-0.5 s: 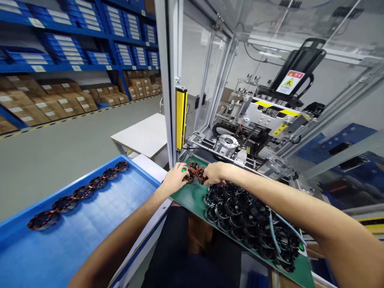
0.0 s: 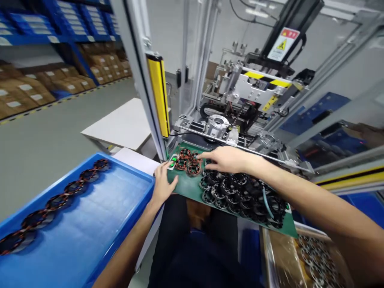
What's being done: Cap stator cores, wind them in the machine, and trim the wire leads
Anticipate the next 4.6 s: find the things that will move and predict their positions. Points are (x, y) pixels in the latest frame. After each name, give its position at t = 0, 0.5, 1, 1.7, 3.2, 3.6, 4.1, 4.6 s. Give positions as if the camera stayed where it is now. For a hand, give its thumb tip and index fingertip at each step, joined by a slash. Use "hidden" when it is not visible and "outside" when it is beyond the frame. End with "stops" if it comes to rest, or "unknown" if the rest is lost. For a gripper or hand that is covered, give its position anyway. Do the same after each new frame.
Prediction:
unwound capped stator core: hidden (255, 187) (279, 185) (273, 194) (283, 126) (274, 134) stops
unwound capped stator core: hidden (232, 177) (250, 188) (250, 204) (224, 180) (222, 180) (218, 181) (211, 182)
left hand: (175, 175)/(173, 163) (238, 187)/(240, 178) (253, 195)/(243, 197) (260, 220)/(257, 213) (227, 177)/(221, 177) unknown
right hand: (207, 169)/(199, 160) (256, 194)/(255, 188) (286, 195)/(290, 189) (286, 212)/(267, 178) (276, 134)/(281, 121) (272, 141)/(270, 131) (268, 133)/(272, 133) (267, 134)/(273, 130)

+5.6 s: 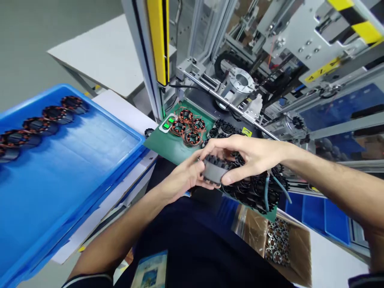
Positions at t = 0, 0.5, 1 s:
unwound capped stator core: (216, 169) (251, 70) (244, 76)
left hand: (198, 158)/(208, 150) (157, 127)/(157, 122) (159, 128)/(159, 124)
right hand: (222, 183)/(203, 161) (240, 82)/(251, 63) (241, 85)/(242, 70)

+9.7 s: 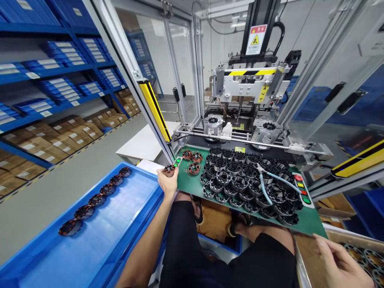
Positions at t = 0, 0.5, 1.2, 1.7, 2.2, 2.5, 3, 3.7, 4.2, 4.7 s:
copper-wound stator: (169, 170) (175, 208) (197, 225) (204, 235) (205, 233) (205, 229) (213, 235) (210, 244) (217, 267) (213, 259)
left hand: (173, 165)/(168, 167) (182, 205)/(179, 203) (208, 236)/(202, 220) (215, 256)/(214, 223) (211, 234)/(212, 232) (220, 241)/(213, 222) (214, 239)/(223, 233) (223, 270)/(220, 242) outside/(236, 234) (221, 286)/(226, 249)
right hand: (318, 239)/(316, 241) (301, 203)/(308, 199) (311, 218)/(321, 210) (223, 251)/(217, 242) (210, 267)/(206, 268) (233, 256)/(231, 256) (222, 257)/(227, 265) (220, 267)/(227, 286) (223, 262)/(227, 265) (235, 250)/(241, 253)

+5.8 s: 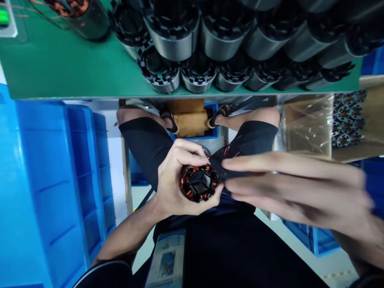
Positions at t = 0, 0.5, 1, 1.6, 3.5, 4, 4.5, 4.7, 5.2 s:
copper-wound stator: (198, 182) (197, 170) (210, 184) (223, 178) (212, 205) (44, 127) (35, 65) (31, 64) (25, 51)
copper-wound stator: (81, 14) (81, 14) (81, 14) (81, 14) (81, 14) (81, 14) (81, 14) (81, 14) outside
left hand: (228, 195)/(210, 165) (203, 167)/(201, 158) (224, 179)/(220, 167) (174, 190)/(205, 207) (227, 214)/(228, 196) (72, 134)/(23, 106) (61, 74)/outside (69, 82)/outside (48, 77)/outside
right hand: (240, 188)/(243, 169) (234, 147)/(229, 127) (223, 168)/(222, 172) (234, 193)/(246, 200) (256, 221)/(283, 214) unknown

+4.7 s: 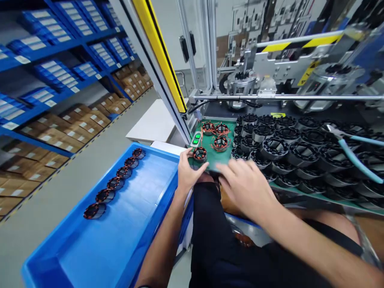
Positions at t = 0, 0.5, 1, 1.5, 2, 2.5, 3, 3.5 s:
copper-wound stator: (220, 144) (216, 135) (229, 207) (268, 225) (266, 223) (251, 205) (269, 226) (269, 225)
left hand: (206, 161)/(193, 149) (202, 159)/(195, 148) (249, 220)/(234, 190) (302, 271)/(277, 214) (298, 256)/(279, 213) (280, 217)/(259, 199) (288, 246)/(276, 212) (282, 245)/(278, 219)
right hand: (225, 176)/(219, 170) (212, 141)/(221, 142) (257, 232)/(247, 200) (301, 237)/(287, 202) (329, 282)/(323, 286) (321, 281)/(319, 284) (287, 237)/(294, 245) (282, 236)/(297, 245)

